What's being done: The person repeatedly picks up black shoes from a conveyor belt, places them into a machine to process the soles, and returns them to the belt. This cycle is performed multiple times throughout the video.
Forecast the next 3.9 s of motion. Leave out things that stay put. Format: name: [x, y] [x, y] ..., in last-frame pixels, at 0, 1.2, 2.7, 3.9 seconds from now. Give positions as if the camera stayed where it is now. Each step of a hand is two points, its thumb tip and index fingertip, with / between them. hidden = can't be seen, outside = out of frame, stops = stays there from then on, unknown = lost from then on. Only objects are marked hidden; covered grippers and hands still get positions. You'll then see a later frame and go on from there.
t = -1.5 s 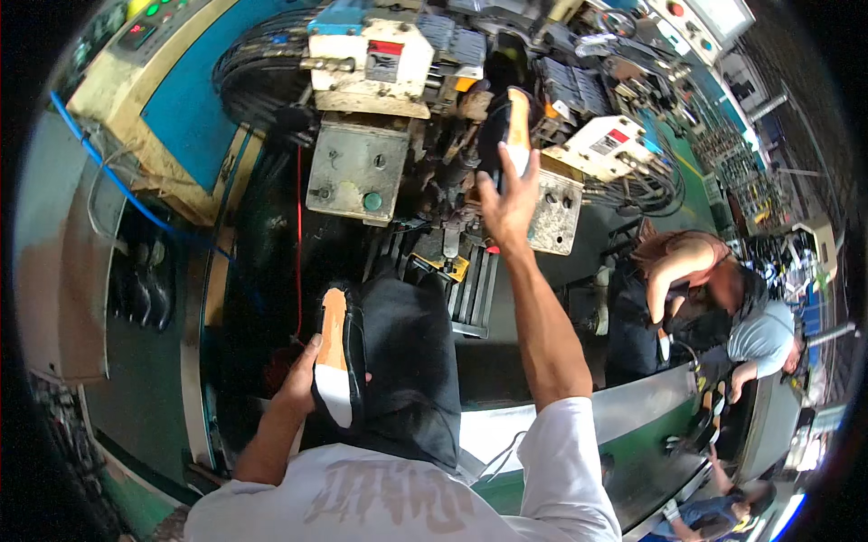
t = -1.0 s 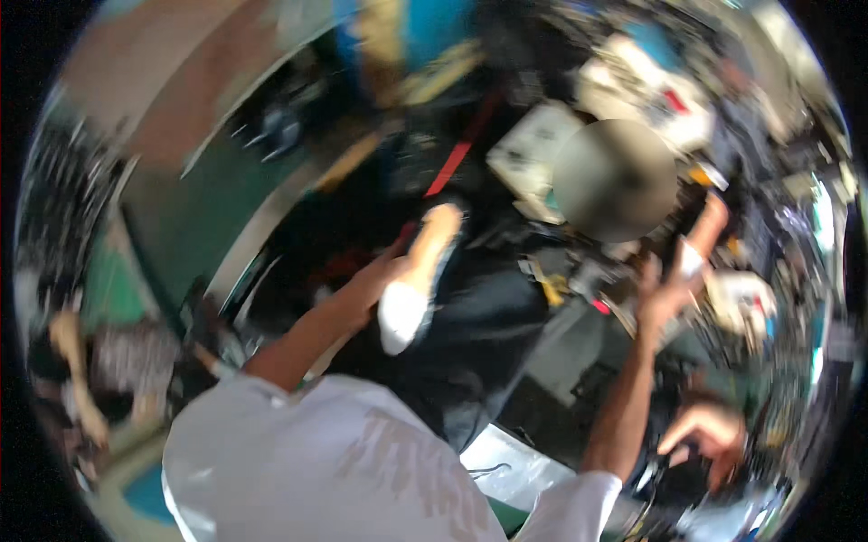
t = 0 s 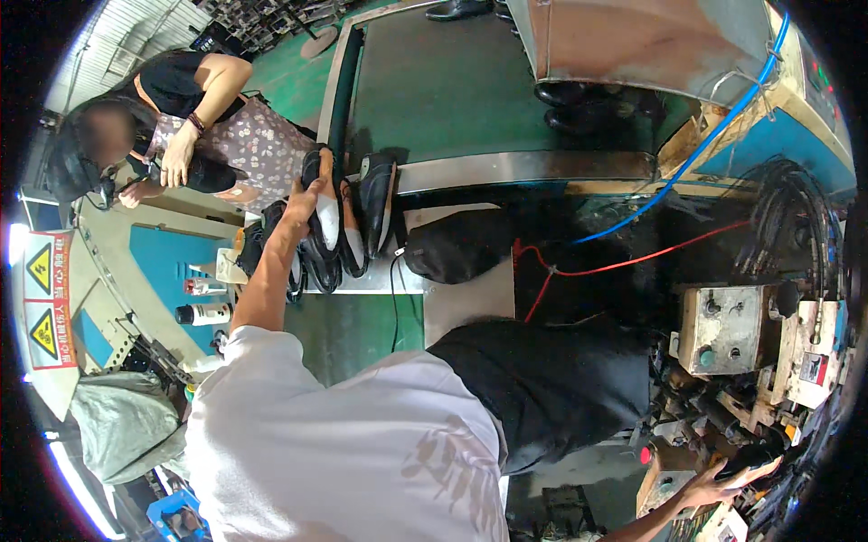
black shoe with tan and white sole: [750, 463] [748, 480] [740, 466] [732, 455]
left hand: [323, 180]/[300, 176] [740, 446]/[760, 434] [619, 397]/[634, 392] [630, 385]/[640, 382]
right hand: [730, 457]/[753, 466] [717, 474]/[734, 492] [671, 466]/[693, 486] [667, 439]/[678, 442]

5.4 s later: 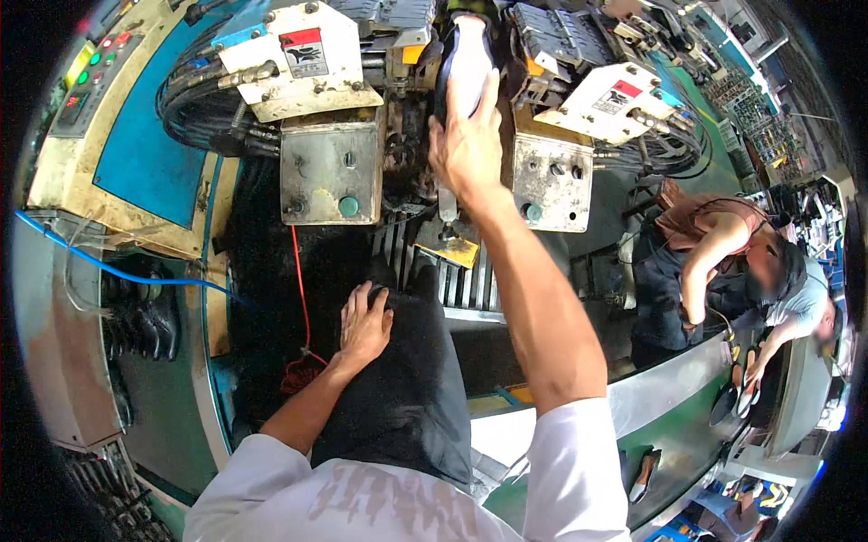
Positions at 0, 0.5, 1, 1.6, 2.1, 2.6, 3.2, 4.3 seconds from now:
black shoe with tan and white sole: [469, 68] [473, 33] [471, 121] stops
black shoe with tan and white sole: [614, 480] [614, 480] [614, 480] [614, 480] [615, 484] [586, 499] [468, 429] [440, 417]
left hand: [390, 313]/[384, 289] [389, 308]/[385, 286] [389, 304]/[382, 280] [384, 291]/[384, 270] [311, 273]/[313, 251] [380, 320]/[389, 298] [479, 386]/[473, 339] [442, 347]/[450, 333]
right hand: [439, 123]/[459, 75] [442, 80]/[463, 32] [452, 188]/[472, 136] outside [594, 484]/[618, 482] [559, 487]/[576, 495] [451, 431]/[477, 383] [481, 365]/[459, 357]

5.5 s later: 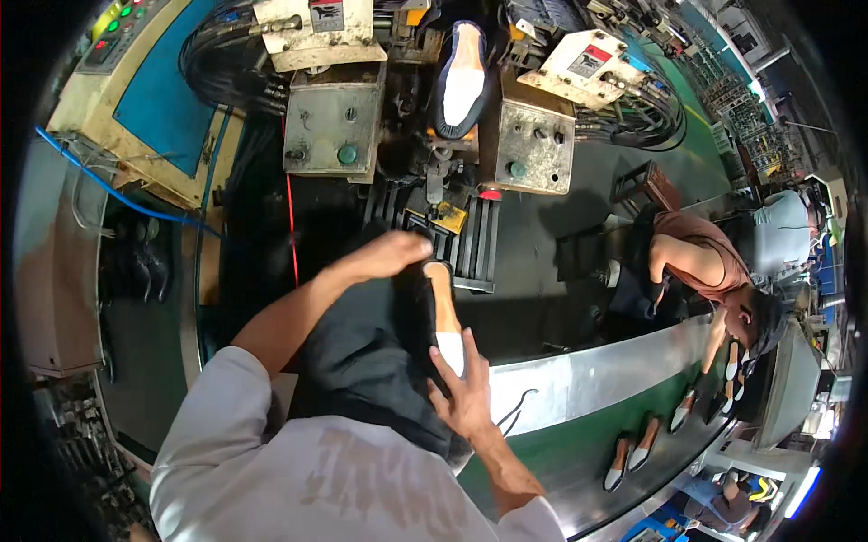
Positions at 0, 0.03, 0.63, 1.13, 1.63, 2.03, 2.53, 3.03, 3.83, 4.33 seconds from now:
black shoe with tan and white sole: [461, 79] [461, 79] [412, 107] [352, 276] [363, 276] [364, 273] [366, 257] [339, 282] [219, 449] [235, 464]
black shoe with tan and white sole: [443, 320] [452, 318] [495, 79] [466, 69] [462, 51] [463, 10] outside [467, 85] stops
left hand: [425, 238]/[416, 244] [427, 225]/[416, 234] [380, 108]/[393, 86] [336, 276]/[333, 255] [361, 283]/[343, 247] [361, 282]/[343, 249] [355, 262]/[351, 236] [330, 317]/[309, 258] [228, 444]/[207, 454] [188, 416]/[176, 409]
right hand: [436, 383]/[433, 350] [440, 382]/[441, 348] [479, 146]/[474, 87] [442, 125]/[446, 77] [442, 98]/[447, 61] [444, 36]/[449, 7] [445, 25]/outside [356, 205]/[351, 200] [390, 251]/[383, 240] [375, 279]/[370, 265]

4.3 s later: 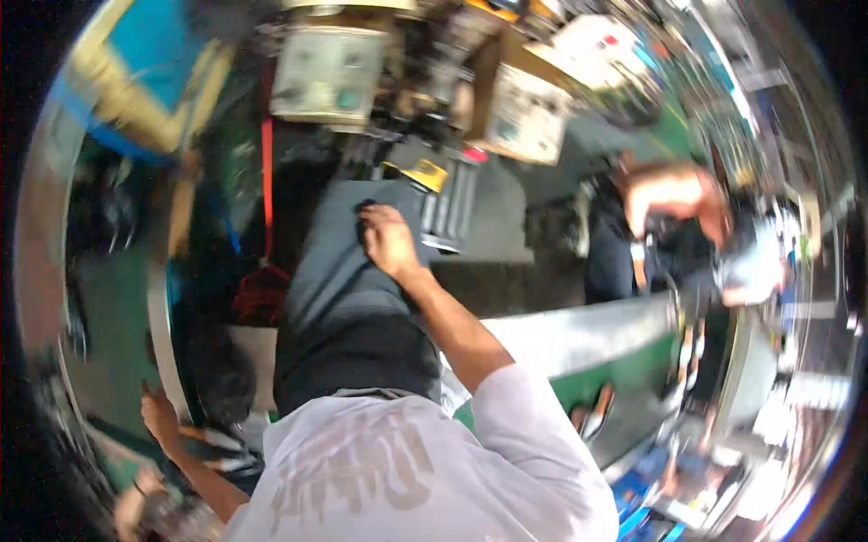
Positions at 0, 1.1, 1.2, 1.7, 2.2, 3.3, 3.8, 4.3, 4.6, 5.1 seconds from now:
black shoe with tan and white sole: [502, 48] [502, 48] [502, 48] [502, 48] [502, 48] [502, 48] [502, 48] [502, 48] [501, 45] [413, 94]
black shoe with tan and white sole: [576, 421] [572, 424] [570, 421] [538, 416] [473, 324] [438, 298] [437, 282] [468, 269] [566, 201] [525, 19]
left hand: [157, 388]/[143, 382] [278, 223]/[281, 211] [261, 221]/[265, 207] [470, 291]/[481, 280] [461, 247]/[467, 235] [404, 242]/[395, 227] [405, 227]/[411, 219] [429, 218]/[433, 212] [480, 22]/[485, 37] [379, 87]/[406, 88]
right hand: [369, 230]/[364, 215] [552, 440]/[576, 434] [548, 432]/[572, 427] [519, 417]/[529, 416] [425, 319]/[468, 278] [405, 352]/[415, 318] [406, 347]/[406, 309] [425, 335]/[431, 302] [509, 271]/[529, 235] [492, 75]/[506, 38]

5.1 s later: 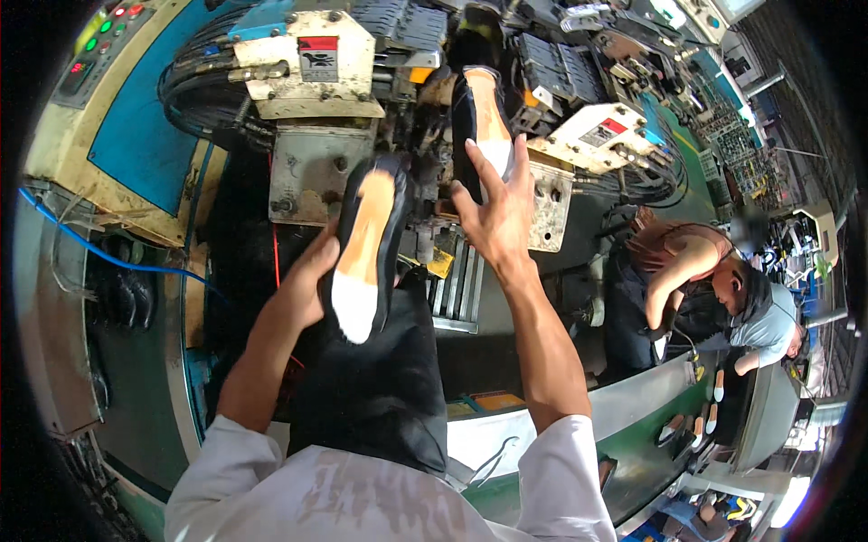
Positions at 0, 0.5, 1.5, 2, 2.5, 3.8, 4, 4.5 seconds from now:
black shoe with tan and white sole: [365, 248] [337, 328] [349, 327] [277, 360] [187, 466] hidden hidden hidden
black shoe with tan and white sole: [484, 129] [467, 138] [477, 50] [459, 138] stops
black shoe with tan and white sole: [605, 473] [605, 473] [605, 473] [605, 473] [605, 473] [605, 473] [605, 473] [582, 489]
left hand: [334, 238]/[370, 219] [326, 316]/[327, 298] [343, 320]/[335, 299] [271, 352]/[268, 326] [174, 465]/[171, 468] [295, 367]/[295, 343] [426, 401]/[441, 384] [353, 340]/[361, 331]
right hand: [462, 190]/[473, 144] [427, 196]/[450, 148] [447, 91]/[462, 52] [434, 222]/[444, 195] [394, 290]/[401, 267] [445, 351]/[450, 338] [502, 411]/[509, 402] [554, 517]/[572, 515]

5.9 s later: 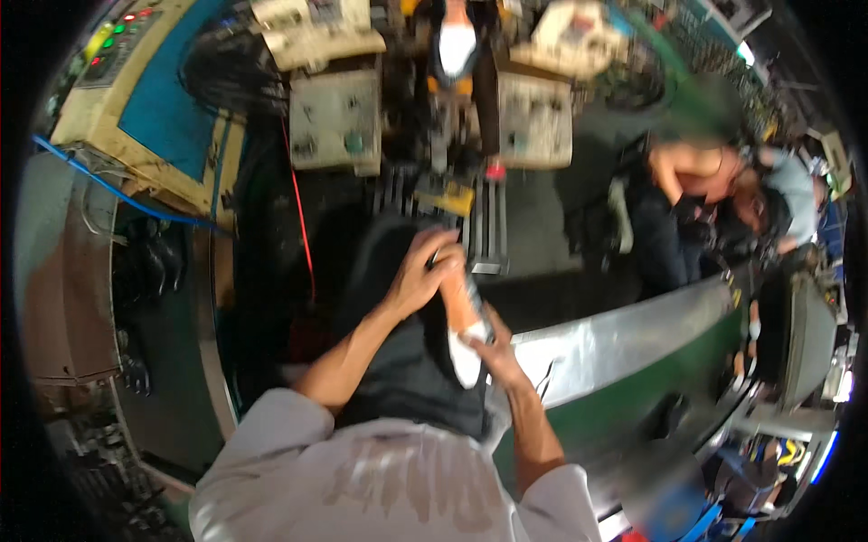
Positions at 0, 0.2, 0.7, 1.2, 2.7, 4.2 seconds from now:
black shoe with tan and white sole: [456, 37] [456, 37] [456, 37] [456, 37] [318, 238] [207, 338]
black shoe with tan and white sole: [461, 320] [438, 302] [449, 305] [492, 279] [453, 43] [458, 4]
left hand: [456, 261]/[456, 241] [424, 244]/[428, 237] [432, 246]/[437, 238] [408, 164]/[407, 160] [303, 250]/[315, 225] [238, 347]/[200, 341]
right hand: [461, 338]/[480, 303] [442, 336]/[466, 293] [428, 358]/[426, 318] [452, 340]/[462, 302] [433, 107]/[447, 64] [415, 226]/[417, 206]

